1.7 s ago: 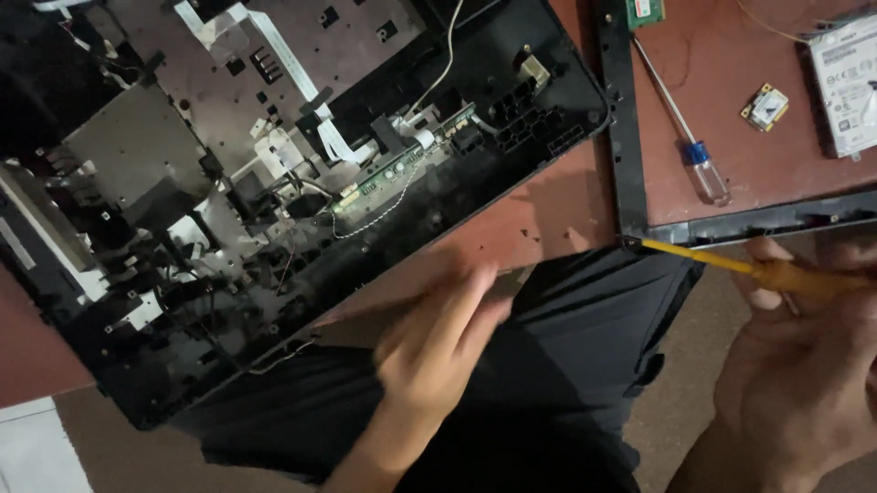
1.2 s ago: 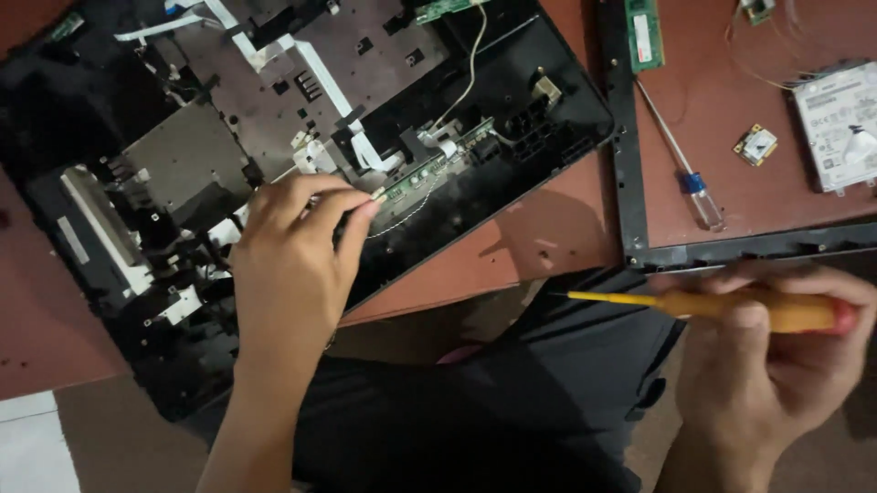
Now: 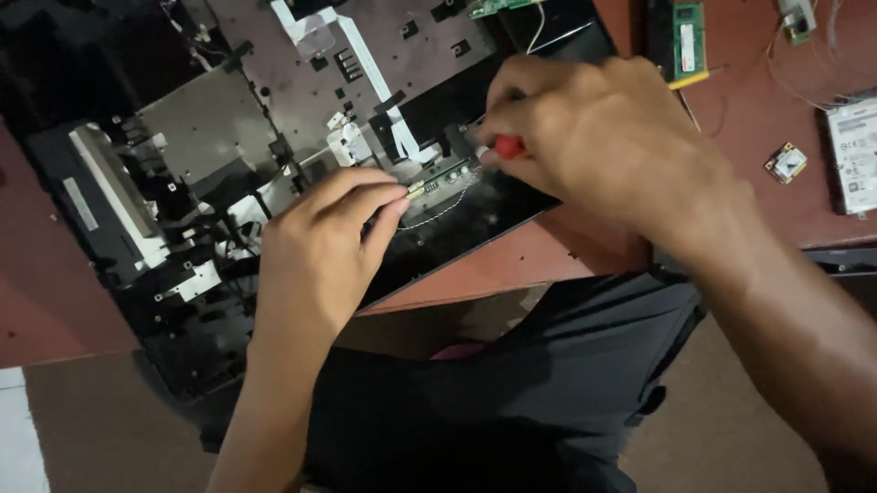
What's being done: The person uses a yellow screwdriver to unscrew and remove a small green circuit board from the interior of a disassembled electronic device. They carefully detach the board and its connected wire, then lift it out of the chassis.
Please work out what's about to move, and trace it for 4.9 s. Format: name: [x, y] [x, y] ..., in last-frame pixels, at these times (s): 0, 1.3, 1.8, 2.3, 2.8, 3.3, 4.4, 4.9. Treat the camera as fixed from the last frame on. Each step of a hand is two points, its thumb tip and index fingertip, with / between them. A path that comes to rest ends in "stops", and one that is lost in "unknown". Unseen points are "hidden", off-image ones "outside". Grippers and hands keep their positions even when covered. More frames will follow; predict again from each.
yellow screwdriver with red cap: [508, 147] [584, 89] [582, 123] [578, 155] [625, 213] [525, 334] [508, 290] [590, 256]
long narrow green circuit board: [449, 174] [463, 166] [493, 150] [481, 155] [474, 147] [455, 167] stops
twisted black and white wire: [433, 216] [433, 216] [433, 216] [433, 216] [453, 224] [428, 265] [407, 270] [407, 270]
left hand: [404, 199]/[400, 194] [416, 203]/[397, 188] [454, 182]/[446, 173] [439, 185]/[441, 163] [440, 191]/[431, 150] [169, 321]/[159, 311] [224, 352]/[210, 335] [331, 388]/[319, 349]
right hand: [490, 161]/[488, 137] [534, 99]/[527, 87] [554, 124]/[557, 124] [560, 141]/[537, 130] [564, 229]/[551, 183] [487, 332]/[476, 302] [473, 255]/[459, 239] [554, 223]/[540, 218]

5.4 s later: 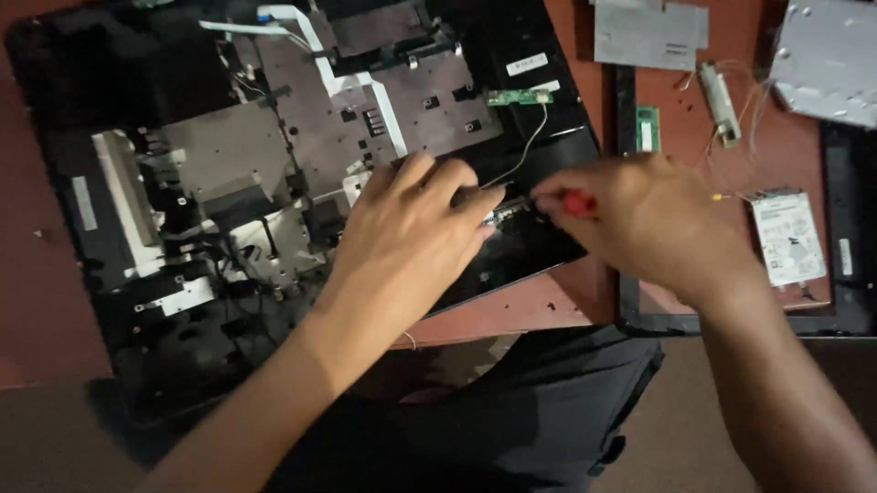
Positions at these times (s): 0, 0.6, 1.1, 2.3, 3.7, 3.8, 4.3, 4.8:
yellow screwdriver with red cap: [580, 204] [564, 210] [608, 208] [583, 202] [574, 206] [575, 203] [569, 217] [573, 228]
long narrow green circuit board: [502, 214] [499, 211] [476, 217] [479, 208] [472, 209] [473, 211] [473, 210] [478, 222]
left hand: [479, 230]/[491, 186] [479, 216]/[491, 187] [411, 250]/[401, 242] [422, 237]/[408, 229] [426, 242]/[414, 237] [430, 245]/[416, 233] [432, 237]/[416, 229] [433, 253]/[420, 241]
right hand: [550, 203]/[535, 191] [558, 199]/[546, 197] [589, 214]/[568, 189] [562, 187]/[532, 172] [573, 199]/[529, 181] [553, 195]/[532, 176] [569, 204]/[519, 183] [579, 217]/[525, 195]

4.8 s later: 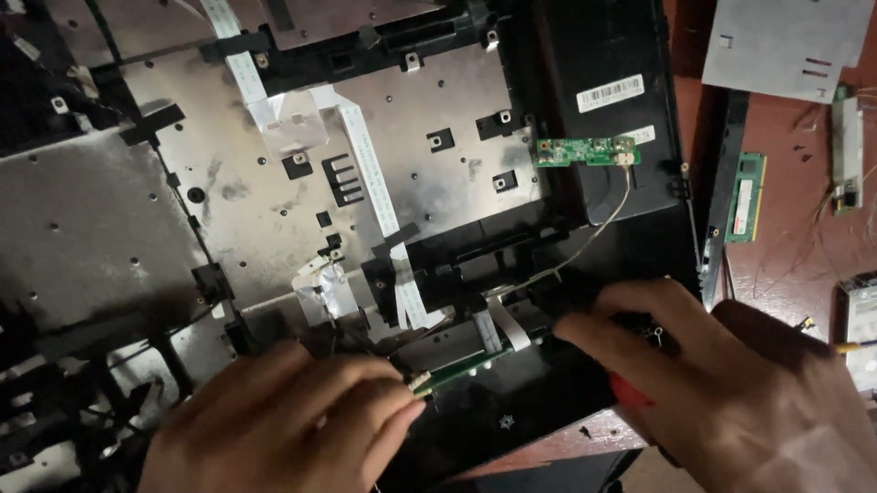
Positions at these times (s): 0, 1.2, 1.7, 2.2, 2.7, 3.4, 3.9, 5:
yellow screwdriver with red cap: [630, 392] [679, 424] [650, 456] [636, 433] [617, 422] [551, 418] [547, 426] [550, 428]
long narrow green circuit board: [486, 356] hidden [588, 327] [575, 326] [578, 321] [579, 327] [585, 330] [591, 333]
left hand: [419, 407]/[399, 401] [564, 376]/[573, 350] [568, 352]/[587, 338] [558, 356]/[564, 336] [566, 346]/[567, 325] [572, 340]/[571, 335] [576, 346]/[580, 339] [581, 349]/[590, 339]
right hand: [635, 358]/[561, 322] [669, 467]/[670, 425] [683, 478]/[656, 432] [622, 454]/[629, 432] [613, 451]/[613, 423] [546, 455]/[538, 395] [517, 412]/[521, 363] [551, 475]/[551, 428]

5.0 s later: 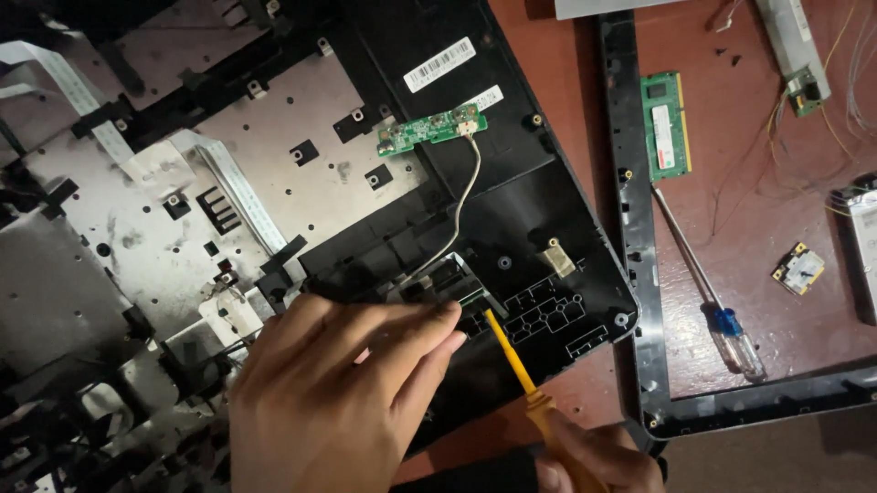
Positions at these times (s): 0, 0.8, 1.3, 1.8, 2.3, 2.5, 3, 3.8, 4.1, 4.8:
yellow screwdriver with red cap: [541, 407] [544, 394] [545, 397] [559, 390] [559, 391] [554, 392] [531, 399] [532, 394] stops
long narrow green circuit board: [466, 300] [466, 292] [466, 298] [466, 289] [449, 298] [448, 300] [446, 295] [448, 292] stops
left hand: [463, 318]/[459, 306] [424, 338]/[450, 306] [417, 335]/[450, 307] [426, 331]/[445, 303] [440, 313]/[394, 322] [440, 314]/[394, 334] [430, 307]/[392, 339] [435, 309]/[396, 333] [437, 310]/[395, 328] [438, 298]/[399, 339]
right hand: [544, 456]/[544, 407] [585, 431]/[551, 392] [550, 423]/[551, 406] [586, 424]/[604, 378] [556, 411]/[563, 430] [581, 415]/[614, 385] [502, 421]/[537, 387] [534, 411]/[529, 396] [561, 430]/[564, 398] [548, 440]/[560, 413]

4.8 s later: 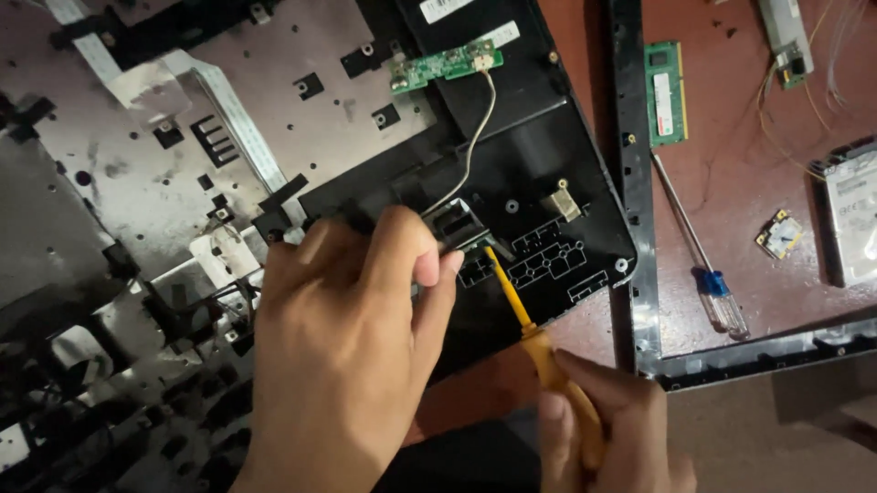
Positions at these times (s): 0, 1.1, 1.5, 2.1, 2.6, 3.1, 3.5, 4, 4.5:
long narrow green circuit board: [467, 242] [468, 244] [471, 244] [454, 230] [412, 220] [429, 223] [430, 221] [434, 218] [445, 220]
left hand: [448, 252]/[413, 286] [445, 259]/[412, 290] [451, 254]/[417, 292] [393, 233]/[403, 256] [340, 240]/[378, 281] [360, 241]/[388, 276] [362, 237]/[390, 268] [356, 240]/[392, 277] [374, 257]/[400, 259]
right hand: [553, 391]/[561, 369] [568, 396]/[571, 371] [562, 391]/[569, 357] [534, 366]/[575, 341] [554, 358]/[544, 322] [523, 353]/[536, 343] [516, 350]/[545, 344] [547, 356]/[542, 347] [554, 347]/[587, 355]

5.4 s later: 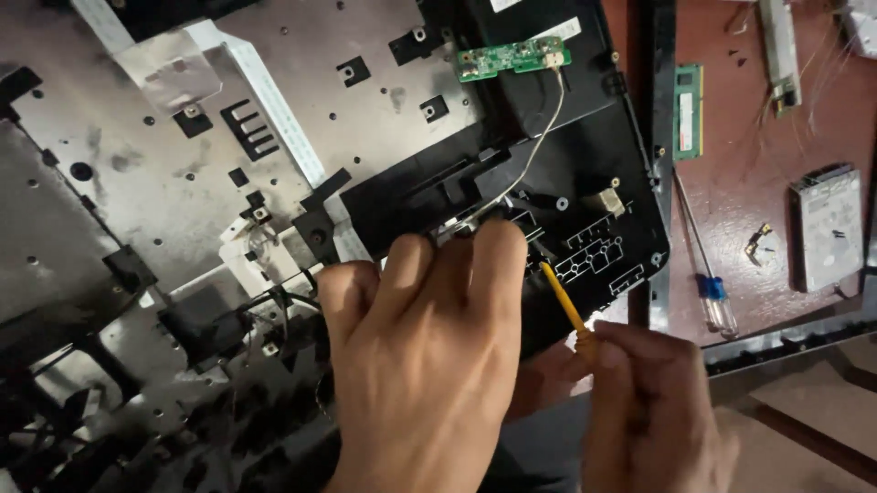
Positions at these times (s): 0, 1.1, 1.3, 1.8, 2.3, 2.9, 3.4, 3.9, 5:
yellow screwdriver with red cap: [586, 341] [586, 342] [589, 340] [588, 345] [595, 344] [585, 342] [596, 341] [598, 343] [585, 359]
left hand: [440, 257]/[488, 269] [458, 258]/[489, 283] [440, 266]/[491, 278] [440, 276]/[486, 275] [447, 285]/[482, 273] [458, 271]/[487, 287] [452, 267]/[487, 280] [454, 277]/[487, 280] [449, 287]/[479, 287]
right hand: [577, 361]/[622, 349] [580, 344]/[628, 345] [601, 341]/[639, 350] [586, 347]/[623, 347] [582, 350]/[635, 361] [595, 337]/[628, 322] [578, 339]/[612, 332] [568, 352]/[629, 330] [560, 373]/[618, 311]

